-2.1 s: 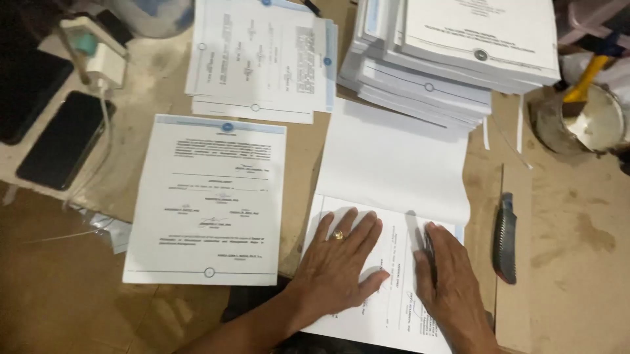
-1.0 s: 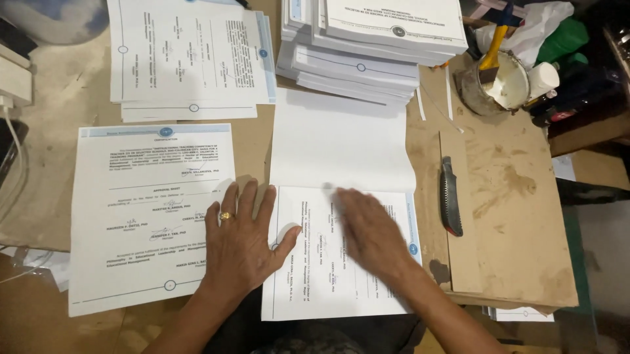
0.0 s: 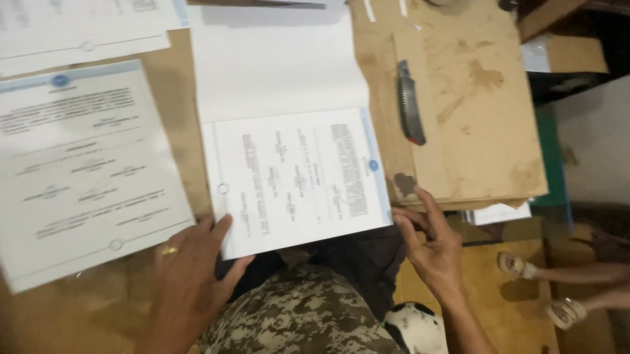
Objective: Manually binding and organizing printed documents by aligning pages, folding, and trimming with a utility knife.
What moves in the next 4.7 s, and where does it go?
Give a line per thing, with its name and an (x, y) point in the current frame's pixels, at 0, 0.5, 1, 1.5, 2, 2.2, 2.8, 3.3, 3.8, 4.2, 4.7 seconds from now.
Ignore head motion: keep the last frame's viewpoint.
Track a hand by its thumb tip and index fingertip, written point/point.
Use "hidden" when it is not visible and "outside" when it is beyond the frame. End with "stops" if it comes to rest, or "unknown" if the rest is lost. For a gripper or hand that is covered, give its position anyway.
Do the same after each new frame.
white printed booklet: (295, 177) (297, 181) (288, 171) (292, 170) (291, 160) (296, 162) (291, 174) stops
left hand: (250, 262)/(228, 219) (238, 271)/(199, 228) (214, 246)/(201, 208) (232, 255)/(206, 214) (203, 73)/(176, 59) (202, 47)/(180, 51) (187, 95)/(220, 104) (295, 153)/(289, 114) (268, 157)/(221, 104) (274, 159)/(227, 111) (218, 251)/(209, 275)
right hand: (398, 222)/(414, 189) (392, 223)/(415, 198) (373, 225)/(397, 201) (366, 236)/(386, 212) (380, 103)/(399, 80) (389, 94)/(404, 70) (435, 134)/(427, 113) (298, 144)/(299, 114) (353, 148)/(362, 112) (334, 146)/(337, 112) (417, 205)/(438, 181)

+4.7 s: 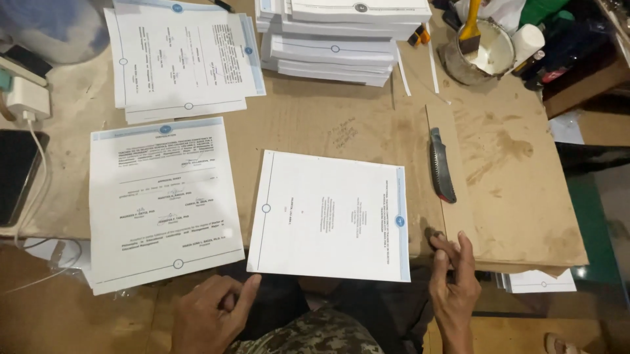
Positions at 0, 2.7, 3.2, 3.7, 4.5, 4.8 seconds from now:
white printed booklet: (331, 216) (102, 275) (50, 253) (61, 253) stops
left hand: (257, 279)/(246, 301) (135, 261)/(139, 255) (111, 245)/(118, 246) (164, 226)/(159, 233) (266, 287)/(250, 268) (327, 258)/(335, 238)

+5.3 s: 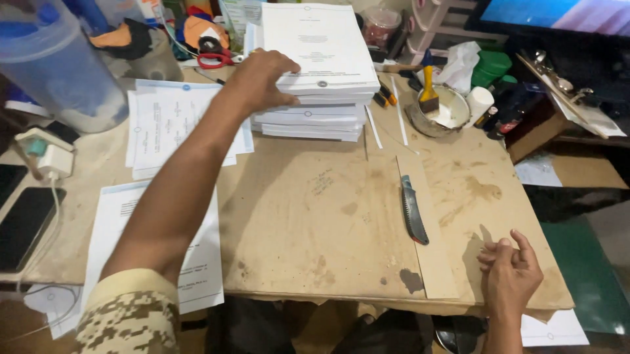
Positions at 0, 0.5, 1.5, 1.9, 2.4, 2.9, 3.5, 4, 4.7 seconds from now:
white stapled printed booklet: (317, 47) (318, 45) (283, 55) (328, 173) (309, 232) (309, 226) stops
left hand: (299, 103)/(299, 68) (293, 81)/(273, 78) (283, 79)/(281, 96) (272, 117)/(282, 116) (312, 171)/(316, 170) (291, 304)/(290, 258) (296, 289)/(293, 276) (302, 300)/(306, 270) (295, 308)/(295, 272)
right hand: (507, 240)/(509, 231) (507, 238)/(509, 229) (509, 239)/(511, 229) (500, 242)/(509, 229) (500, 243)/(507, 233) (495, 239)/(499, 231) (493, 244)/(497, 235) (493, 242)/(495, 233) (516, 252)/(520, 235)

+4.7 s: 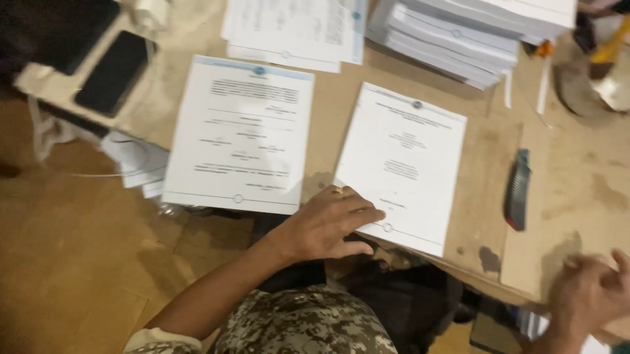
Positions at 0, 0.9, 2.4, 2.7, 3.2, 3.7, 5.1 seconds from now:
white stapled printed booklet: (400, 167) (401, 166) (375, 173) (366, 172) (365, 168) (361, 164) (366, 161)
signed approval sheet with blue header: (242, 135) (242, 135) (242, 135) (217, 135) (195, 124) (190, 131) (145, 154)
left hand: (373, 250)/(383, 216) (400, 224)/(405, 218) (188, 176)/(172, 151) (166, 177)/(159, 165) (132, 161)/(116, 146) unknown
right hand: (603, 271)/(617, 257) (601, 262)/(611, 251) (315, 178)/(336, 133) (318, 175)/(339, 136) (320, 175)/(344, 136) (327, 172)/(349, 138) (366, 196)/(388, 163)

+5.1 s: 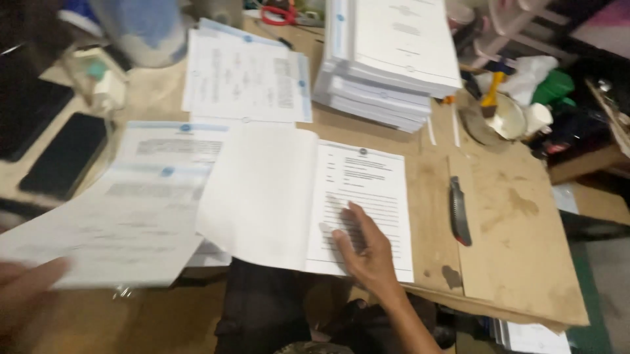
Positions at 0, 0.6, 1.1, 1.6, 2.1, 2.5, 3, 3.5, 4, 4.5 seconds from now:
white stapled printed booklet: (330, 205) (328, 204) (304, 201) stops
signed approval sheet with blue header: (113, 231) (238, 209) (333, 192) (354, 235) (354, 234) (358, 237) (352, 234) stops
right hand: (336, 237)/(350, 204) (354, 230)/(362, 199) (417, 237)/(427, 210) (439, 226)/(436, 208) (432, 228)/(435, 213) (431, 233)/(435, 217) (430, 230)/(430, 220) (439, 232)/(423, 239) (437, 229)/(426, 229) (435, 231)/(430, 240)

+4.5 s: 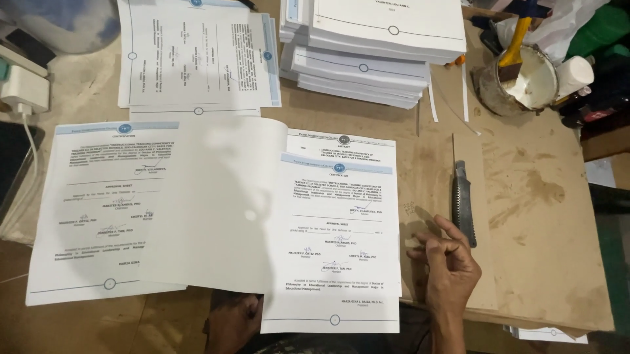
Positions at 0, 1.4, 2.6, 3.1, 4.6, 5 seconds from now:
signed approval sheet with blue header: (335, 241) (339, 243) (418, 242) (379, 233) (361, 211) (363, 209)
left hand: (263, 301)/(247, 317) (258, 311)/(283, 302) (350, 285)/(319, 229) (322, 238)/(306, 188) (297, 238)/(291, 199) (296, 250)/(290, 199)
right hand: (432, 240)/(426, 251) (444, 275)/(475, 243) (469, 351)/(489, 331) (417, 255)/(456, 220) (385, 224)/(421, 191) (383, 223)/(417, 192)

